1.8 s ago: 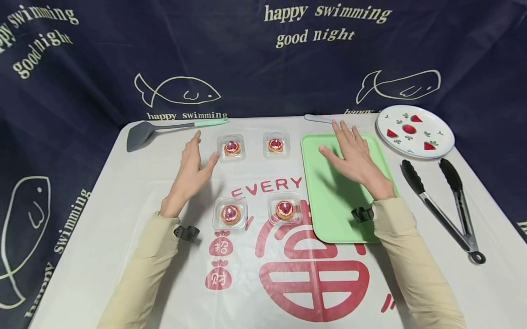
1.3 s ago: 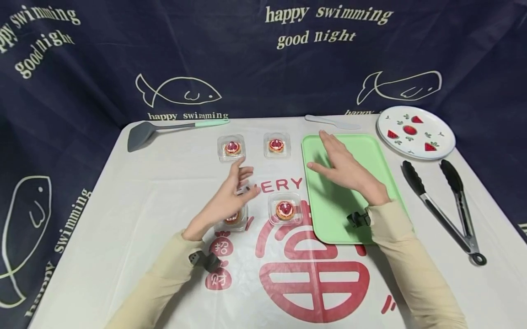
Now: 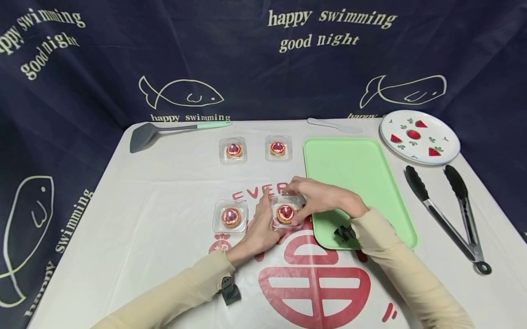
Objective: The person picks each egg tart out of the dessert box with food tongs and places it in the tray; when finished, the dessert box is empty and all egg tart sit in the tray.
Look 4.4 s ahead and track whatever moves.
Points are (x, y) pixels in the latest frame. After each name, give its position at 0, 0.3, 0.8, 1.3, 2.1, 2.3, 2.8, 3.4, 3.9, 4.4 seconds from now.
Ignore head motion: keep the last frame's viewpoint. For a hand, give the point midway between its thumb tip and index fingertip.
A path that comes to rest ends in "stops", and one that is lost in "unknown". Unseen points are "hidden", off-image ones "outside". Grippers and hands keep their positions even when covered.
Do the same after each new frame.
clear plastic dessert box lid: (287, 212) (287, 212) (287, 209) (288, 208) (286, 202) (282, 198) (281, 197) (286, 231) (286, 249) (287, 253)
left hand: (282, 208) (282, 208) (282, 207) (284, 208) (288, 203) (284, 195) (283, 190) (284, 224) (289, 251) (288, 255)
right hand: (292, 209) (292, 213) (292, 211) (292, 211) (291, 204) (291, 187) (294, 190) (294, 227) (295, 248) (297, 256)

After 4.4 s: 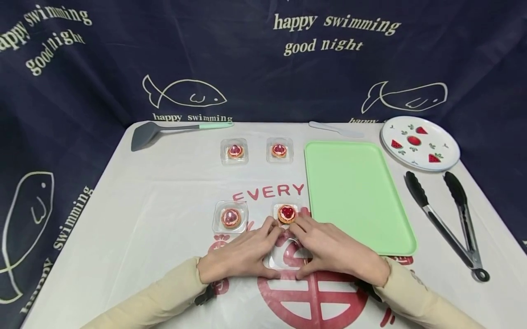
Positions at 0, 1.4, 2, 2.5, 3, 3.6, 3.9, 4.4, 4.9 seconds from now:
clear plastic dessert box lid: (231, 218) (231, 218) (232, 219) (236, 214) (235, 212) (235, 211) (234, 209) (235, 199) (237, 195)
left hand: (288, 257) (225, 192) (233, 218) (240, 216) (236, 213) (236, 211) (237, 212) (238, 200) (239, 192)
right hand: (297, 258) (251, 197) (239, 213) (244, 217) (246, 215) (245, 214) (244, 213) (244, 195) (250, 194)

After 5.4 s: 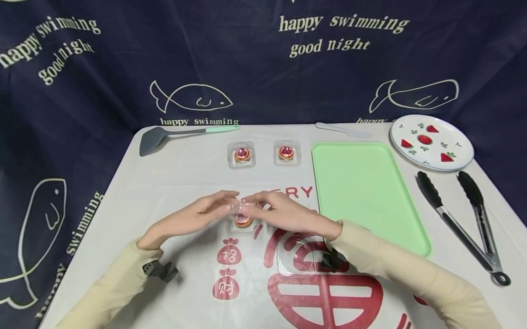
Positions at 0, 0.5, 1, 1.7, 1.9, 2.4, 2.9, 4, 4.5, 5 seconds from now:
clear plastic dessert box lid: (241, 211) (242, 243) (242, 255) stops
left hand: (239, 202) (246, 246) (246, 257) (248, 252) (255, 214) (275, 151) (283, 153) (290, 157) stops
right hand: (247, 208) (250, 244) (251, 255) (262, 241) (276, 197) (299, 136) (296, 145) (295, 151) stops

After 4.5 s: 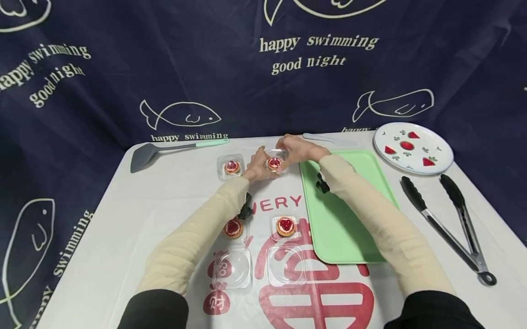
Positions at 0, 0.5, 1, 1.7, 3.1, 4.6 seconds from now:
clear plastic dessert box lid: (276, 161) (276, 159) (278, 158) (278, 154) (281, 180) (279, 190)
left hand: (279, 169) (279, 167) (275, 158) (277, 154) (277, 170) (263, 174)
right hand: (283, 160) (283, 160) (283, 158) (285, 150) (290, 171) (281, 166)

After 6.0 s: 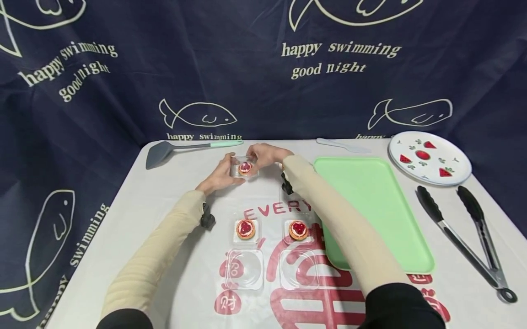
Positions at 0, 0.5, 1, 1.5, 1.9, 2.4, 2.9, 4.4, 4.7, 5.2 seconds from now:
clear plastic dessert box lid: (245, 166) (243, 166) (244, 164) (245, 161) (245, 160) (248, 162) (246, 170) (246, 192) stops
left hand: (244, 166) (244, 166) (244, 166) (243, 162) (246, 163) (249, 162) (246, 162) (239, 187) (253, 184) (294, 219)
right hand: (252, 167) (253, 165) (252, 167) (253, 164) (254, 158) (258, 160) (257, 163) (261, 181) (293, 165) (394, 158)

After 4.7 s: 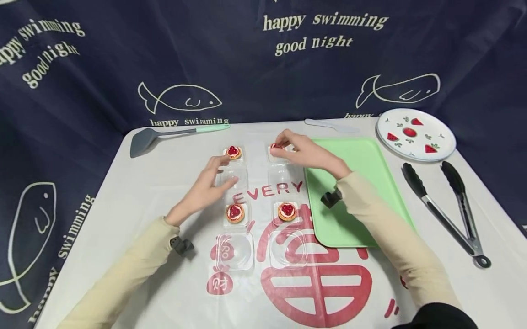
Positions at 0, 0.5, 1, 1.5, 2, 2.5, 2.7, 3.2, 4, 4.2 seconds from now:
black and steel food tongs: (451, 212) (451, 212) (451, 212) (445, 208) (450, 174) (349, 177) (331, 190) (328, 194) (322, 197) (329, 186)
egg tart with red berry topping: (287, 212) (287, 212) (287, 212) (287, 212) (287, 212) (287, 212) (287, 212) (287, 212) (286, 209) (291, 193)
left hand: (239, 169) (282, 203) (284, 209) stops
right hand: (280, 148) (381, 137) (460, 179) (456, 212) (459, 176) (359, 179) (341, 192) (336, 198) (329, 201) (341, 189)

